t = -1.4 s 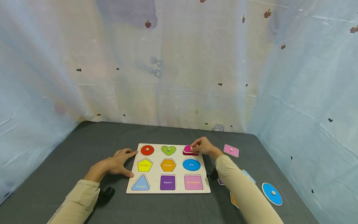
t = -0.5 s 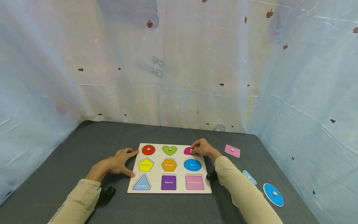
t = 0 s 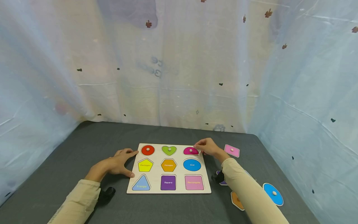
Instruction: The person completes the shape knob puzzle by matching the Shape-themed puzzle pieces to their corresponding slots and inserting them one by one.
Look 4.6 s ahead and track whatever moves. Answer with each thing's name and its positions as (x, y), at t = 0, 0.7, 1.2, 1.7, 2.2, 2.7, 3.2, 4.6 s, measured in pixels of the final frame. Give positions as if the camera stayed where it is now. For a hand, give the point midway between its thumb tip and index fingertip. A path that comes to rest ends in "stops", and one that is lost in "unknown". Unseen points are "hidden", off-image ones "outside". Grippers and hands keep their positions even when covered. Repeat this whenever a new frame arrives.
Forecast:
right hand: (192, 147) (202, 151) (208, 156) (215, 160) (228, 166) (238, 173) (247, 183) (255, 197)

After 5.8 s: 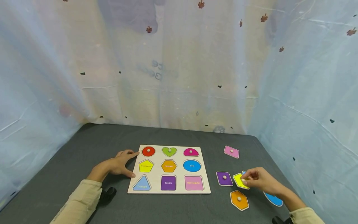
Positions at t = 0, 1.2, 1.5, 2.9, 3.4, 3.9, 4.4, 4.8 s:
yellow pentagon puzzle piece: (241, 181) (215, 166) (211, 164) (190, 158) (183, 156) (177, 154) (170, 156) (164, 158)
right hand: (242, 182) (215, 168) (210, 166) (189, 159) (181, 157) (174, 156) (168, 157) (162, 159)

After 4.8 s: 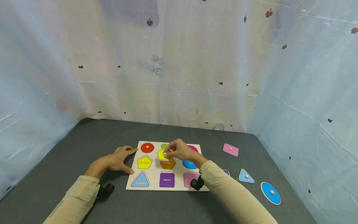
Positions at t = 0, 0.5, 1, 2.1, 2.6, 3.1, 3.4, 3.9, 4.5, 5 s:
yellow pentagon puzzle piece: (163, 155) (158, 156) (151, 160) (144, 163) stops
right hand: (161, 156) (156, 157) (149, 160) (141, 163) (141, 164) (141, 162) (143, 160) (150, 158) (168, 153) (183, 153)

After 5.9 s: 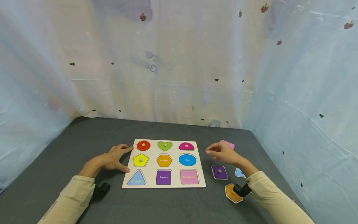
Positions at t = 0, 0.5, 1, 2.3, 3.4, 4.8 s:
orange hexagon puzzle piece: (234, 194) (234, 194) (234, 194) (231, 182) (209, 169) (183, 159)
right hand: (204, 153) (217, 160) (228, 184) (229, 183) (206, 170) (180, 160)

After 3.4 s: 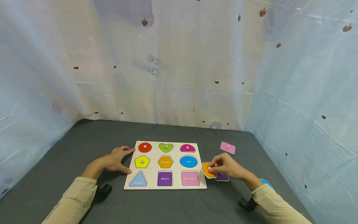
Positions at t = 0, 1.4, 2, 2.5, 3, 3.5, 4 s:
orange hexagon puzzle piece: (209, 170) (184, 160) (176, 160) (170, 160) (167, 161) stops
right hand: (207, 172) (181, 161) (173, 160) (167, 160) (164, 160) stops

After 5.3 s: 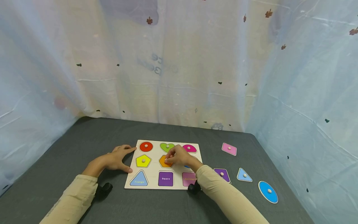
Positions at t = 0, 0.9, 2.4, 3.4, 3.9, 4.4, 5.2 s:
right hand: (163, 162) (165, 160) (192, 168) (215, 176) (229, 179) (245, 181) (264, 184)

